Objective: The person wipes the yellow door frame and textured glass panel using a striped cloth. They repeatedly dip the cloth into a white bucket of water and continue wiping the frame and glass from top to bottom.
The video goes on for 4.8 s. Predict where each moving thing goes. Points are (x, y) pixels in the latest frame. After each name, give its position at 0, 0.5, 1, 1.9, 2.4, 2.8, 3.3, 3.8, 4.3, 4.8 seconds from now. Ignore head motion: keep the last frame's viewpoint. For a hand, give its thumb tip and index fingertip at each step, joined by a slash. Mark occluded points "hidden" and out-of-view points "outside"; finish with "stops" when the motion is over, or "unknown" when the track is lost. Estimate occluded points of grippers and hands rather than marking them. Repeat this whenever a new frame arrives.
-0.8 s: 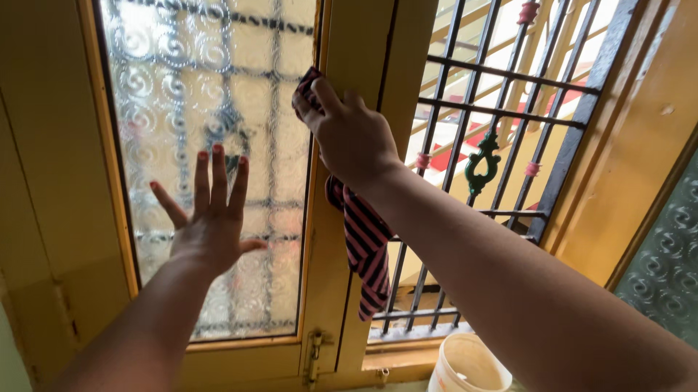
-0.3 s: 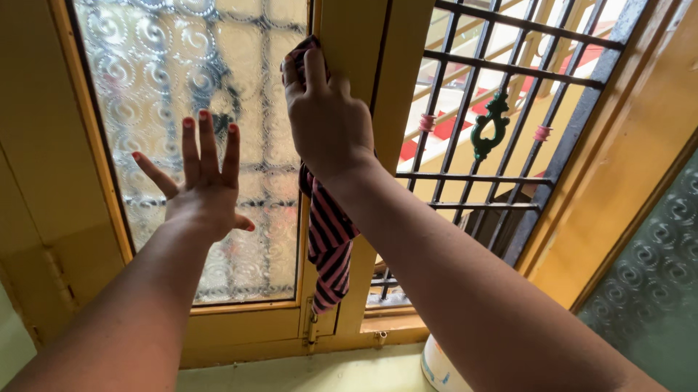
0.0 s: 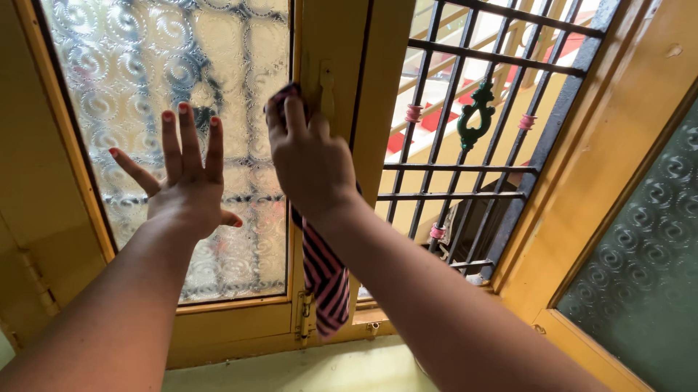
pink and black striped cloth: (317, 240) (324, 315) (329, 360) (285, 372) (209, 382) outside (286, 373) (287, 260) outside outside
left hand: (248, 219)/(215, 118) (248, 220)/(214, 118) (248, 222)/(215, 116) (226, 217)/(218, 118) (213, 204)/(221, 119) (216, 217)/(219, 120) (221, 215)/(220, 120) (226, 221)/(215, 121) (192, 173)/(217, 110) (194, 169)/(212, 123)
right hand: (291, 142)/(277, 98) (293, 233)/(276, 198) (293, 291)/(277, 263) (266, 324)/(242, 302) (180, 325)/(158, 307) (149, 334)/(137, 320) (273, 314)/(247, 301) (276, 209)/(275, 186) outside outside

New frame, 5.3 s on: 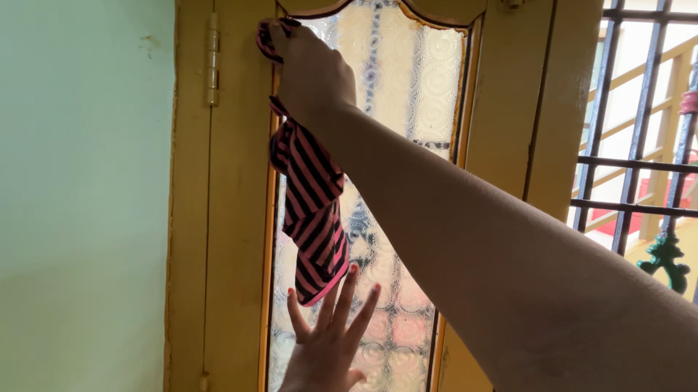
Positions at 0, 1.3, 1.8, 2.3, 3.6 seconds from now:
pink and black striped cloth: (308, 174) (301, 349) outside outside (421, 188)
left hand: (358, 360)/(369, 286) (251, 364)/(234, 251) (245, 347)/(237, 248) (249, 359)/(237, 247) (244, 366)/(235, 251)
right hand: (294, 69)/(290, 39) (283, 275)/(263, 231) (281, 389)/(261, 348) outside/(259, 387) (397, 96)/(421, 35)

